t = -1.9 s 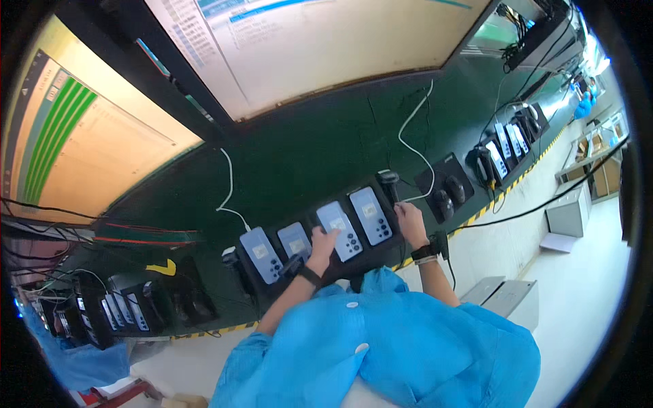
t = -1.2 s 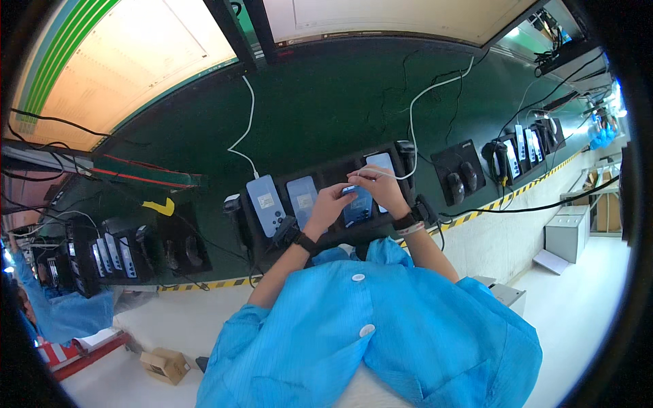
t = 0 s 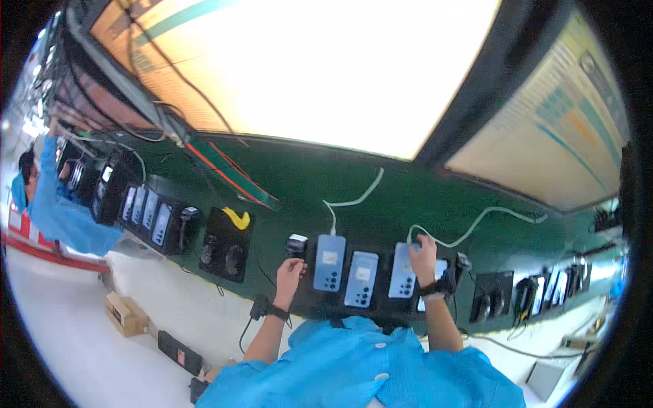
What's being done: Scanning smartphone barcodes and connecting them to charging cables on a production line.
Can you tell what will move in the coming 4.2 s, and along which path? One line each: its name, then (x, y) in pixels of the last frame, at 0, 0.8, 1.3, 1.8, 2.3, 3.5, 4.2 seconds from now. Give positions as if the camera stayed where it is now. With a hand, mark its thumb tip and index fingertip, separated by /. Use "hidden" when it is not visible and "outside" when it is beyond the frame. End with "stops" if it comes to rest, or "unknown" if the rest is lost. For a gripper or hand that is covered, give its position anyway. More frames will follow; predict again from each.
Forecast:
light blue smartphone: (330, 263) (330, 277) (331, 272) stops
white charging cable: (357, 200) (379, 219) (392, 209) (403, 213) (398, 211) (398, 205) (392, 207)
black handheld barcode scanner: (296, 250) (293, 248) (288, 257) (329, 280) (338, 285) (350, 282) (295, 247)
left hand: (301, 263)/(303, 261) (298, 257)/(288, 250) (297, 267)/(293, 266) (333, 293)/(326, 294) (341, 296)/(333, 299) (355, 292)/(345, 301) (299, 252)/(290, 248)
right hand: (407, 249)/(413, 238) (332, 249)/(336, 248) (349, 243)/(358, 238) (364, 272)/(375, 258) (363, 270)/(374, 257) (363, 265)/(373, 252) (354, 285)/(365, 275)

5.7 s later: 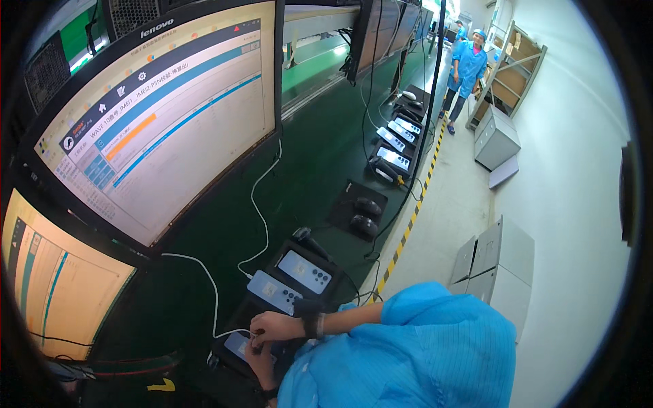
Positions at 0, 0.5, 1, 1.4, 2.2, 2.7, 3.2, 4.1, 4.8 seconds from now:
light blue smartphone: (261, 344) (262, 346) (276, 345) (272, 333) (261, 325) stops
white charging cable: (214, 286) (215, 287) (218, 284) (217, 275) (197, 289) stops
left hand: (270, 340)/(264, 339) (272, 343)/(266, 342) (287, 345)/(278, 341) (284, 347)/(270, 342) (290, 356)/(257, 356) (284, 366)/(250, 366) (281, 367)/(243, 368) (355, 361)/(348, 362) (362, 355)/(357, 351)
right hand: (257, 344)/(258, 337) (264, 346)/(263, 341) (270, 346)/(269, 342) (263, 332)/(247, 323) (304, 330)/(294, 321) (310, 330)/(298, 330) (307, 325)/(294, 326) (400, 324)/(400, 323) (408, 316)/(406, 319)

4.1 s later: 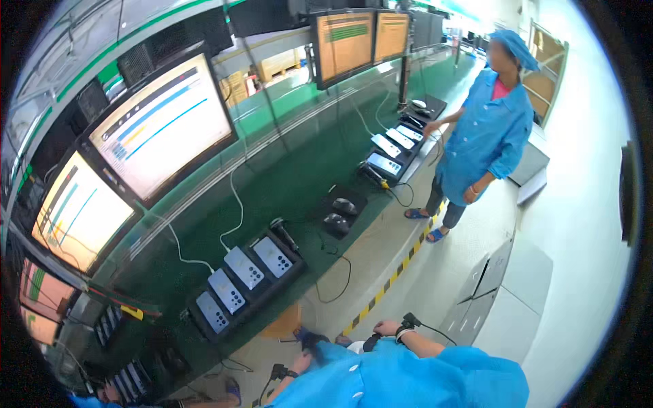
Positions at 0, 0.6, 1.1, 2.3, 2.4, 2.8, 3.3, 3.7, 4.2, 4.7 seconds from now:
left hand: (315, 355)/(311, 356) (323, 352)/(322, 347) (325, 353)/(324, 348) (325, 352)/(324, 351) (325, 352)/(324, 351) (318, 353)/(317, 351) (296, 361)/(297, 363) (282, 377)/(285, 378) (281, 387)/(283, 386) (281, 384)/(285, 384)
right hand: (373, 331)/(376, 331) (384, 325)/(383, 329) (380, 325)/(380, 327) (379, 324)/(379, 327) (380, 324)/(380, 327) (352, 310)/(351, 310) (289, 390)/(261, 387) outside outside outside

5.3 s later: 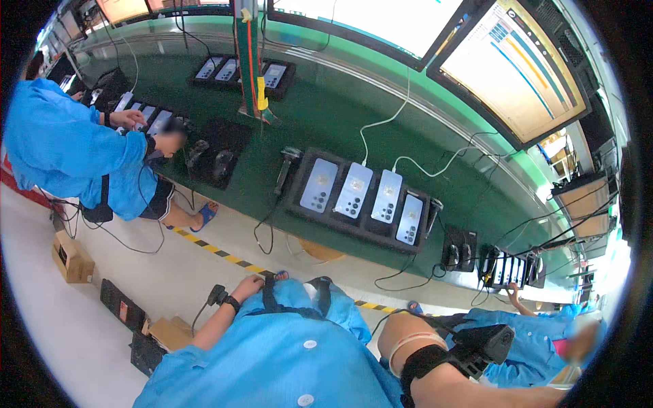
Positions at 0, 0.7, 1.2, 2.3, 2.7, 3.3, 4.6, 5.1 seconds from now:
left hand: (263, 282)/(263, 282) (268, 280)/(266, 281) (298, 278)/(296, 279) (500, 135)/(505, 110) (527, 149)/(532, 127) (520, 157)/(524, 137) (522, 148)/(523, 132) (297, 217)/(288, 199)

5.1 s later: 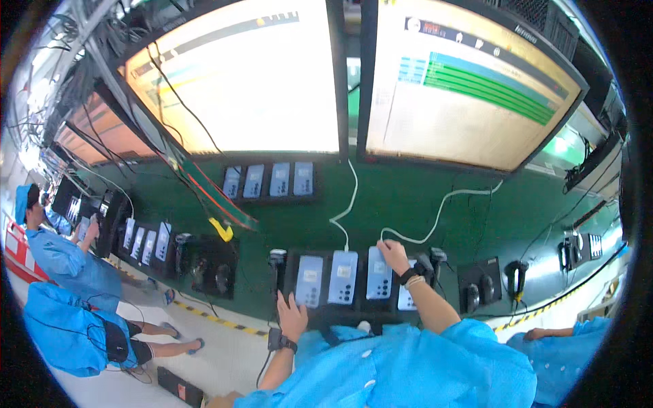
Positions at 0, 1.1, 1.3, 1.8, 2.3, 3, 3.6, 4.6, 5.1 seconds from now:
white charging cable: (439, 214) (462, 218) stops
left hand: (302, 307)/(289, 294) (297, 295)/(283, 284) (292, 287)/(282, 284) stops
right hand: (379, 244)/(381, 248) (420, 272)/(431, 262) (418, 290)/(432, 277) (421, 295)/(431, 288) stops

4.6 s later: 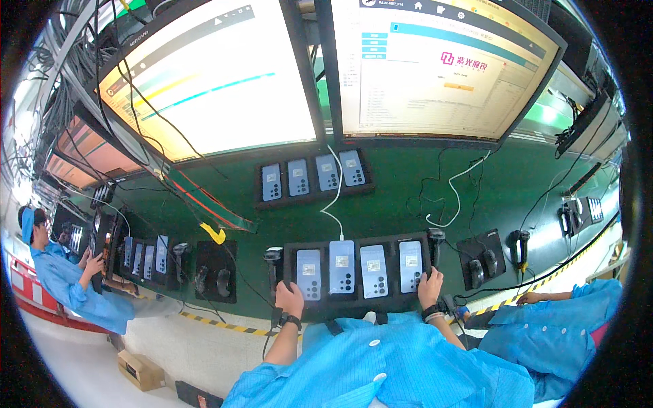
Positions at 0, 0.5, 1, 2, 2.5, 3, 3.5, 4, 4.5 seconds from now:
light blue smartphone: (374, 271) (374, 271) (374, 271) (374, 271) (374, 271) (374, 271) (374, 271) (383, 288) (416, 322)
light blue smartphone: (342, 267) (342, 267) (342, 267) (342, 267) (341, 268) (342, 274) (342, 271) (357, 307) (405, 351)
light blue smartphone: (309, 274) (309, 274) (309, 274) (309, 274) (309, 274) (309, 274) (309, 274) (325, 327) (390, 382)
white charging cable: (338, 194) (338, 194) (338, 194) (338, 194) (339, 192) (342, 190) (339, 180) (339, 180) (312, 199)
black foam phone tray: (358, 273) (358, 273) (358, 273) (358, 273) (358, 273) (358, 273) (356, 273) (370, 298) (411, 337)
left hand: (292, 284)/(284, 283) (292, 283)/(284, 283) (291, 283)/(284, 283) (292, 283)/(284, 283) (291, 283)/(283, 284) (291, 284)/(283, 285) (289, 284)/(281, 286) (310, 348)/(315, 346) (326, 232)/(325, 227)
right hand: (425, 275)/(433, 267) (424, 275)/(433, 267) (424, 275)/(433, 267) (413, 272)/(421, 260) (335, 234)/(340, 239) (338, 241)/(342, 243) (365, 278)/(365, 275) (347, 345)/(344, 338) (421, 378)/(415, 377)

